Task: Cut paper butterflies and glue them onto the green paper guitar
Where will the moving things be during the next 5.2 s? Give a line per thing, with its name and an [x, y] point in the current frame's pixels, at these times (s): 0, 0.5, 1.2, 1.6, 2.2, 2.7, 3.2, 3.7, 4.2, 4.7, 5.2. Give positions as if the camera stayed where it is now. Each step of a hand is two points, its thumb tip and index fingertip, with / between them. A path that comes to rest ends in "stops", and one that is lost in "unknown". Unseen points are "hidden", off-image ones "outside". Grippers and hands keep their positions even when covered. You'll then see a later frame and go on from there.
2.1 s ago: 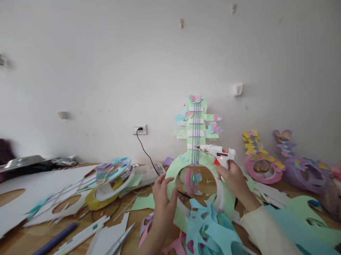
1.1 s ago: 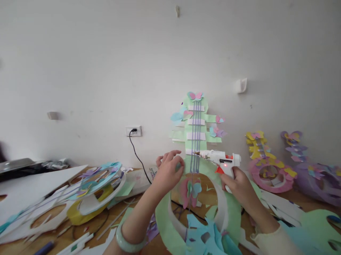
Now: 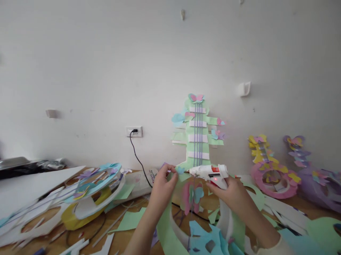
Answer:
right hand: [208, 181]/[211, 180] [208, 180]/[212, 184] [213, 185]/[215, 187] [213, 186]/[217, 187] [212, 183]/[215, 185] [209, 183]/[213, 187] stops

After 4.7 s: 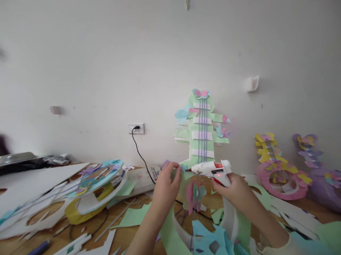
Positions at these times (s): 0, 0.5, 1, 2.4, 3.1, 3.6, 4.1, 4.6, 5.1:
white hot glue gun: [214, 169] [214, 169] [214, 169] [214, 170] [214, 169] [217, 168] [216, 168] [223, 165] [217, 168]
left hand: [179, 168]/[182, 171] [180, 166]/[182, 172] [181, 168]/[181, 172] [181, 169]/[182, 173] [178, 168]/[181, 171] [179, 173]/[181, 171] [179, 172]/[182, 173] [176, 169]/[177, 166] [179, 172]/[181, 171]
right hand: [212, 181]/[218, 187] [212, 181]/[217, 186] [213, 180]/[217, 186] [212, 181]/[218, 186] [212, 181]/[218, 187] [213, 180]/[218, 184] [213, 180]/[218, 184] [219, 177]/[226, 184] [214, 180]/[221, 186]

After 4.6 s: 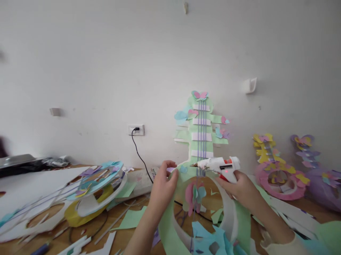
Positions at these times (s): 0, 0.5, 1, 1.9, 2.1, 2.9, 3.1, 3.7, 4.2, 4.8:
white hot glue gun: [222, 166] [216, 169] [214, 169] stops
left hand: [176, 170]/[176, 167] [178, 173]/[180, 172] [179, 177]/[183, 178] [180, 177]/[183, 178] [180, 177]/[183, 178] [179, 170]/[179, 169] stops
right hand: [218, 177]/[225, 185] [213, 181]/[220, 187] [213, 180]/[218, 186] [217, 186]/[219, 187] [216, 186]/[219, 186] [212, 182]/[216, 186] [212, 182]/[216, 185] [211, 181]/[216, 185] [211, 182]/[215, 185] [212, 182]/[218, 187]

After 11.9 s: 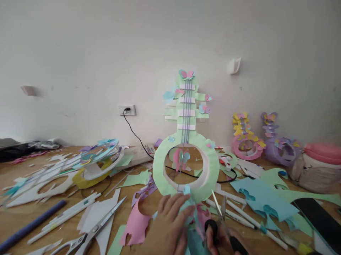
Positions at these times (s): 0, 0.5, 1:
blue paper sheet with cutouts: [188, 216] [185, 220] [210, 207]
black-handled scissors: [223, 225] [241, 218] [262, 210]
left hand: [183, 230]/[195, 209] [199, 252]/[214, 251] [185, 235]/[199, 231]

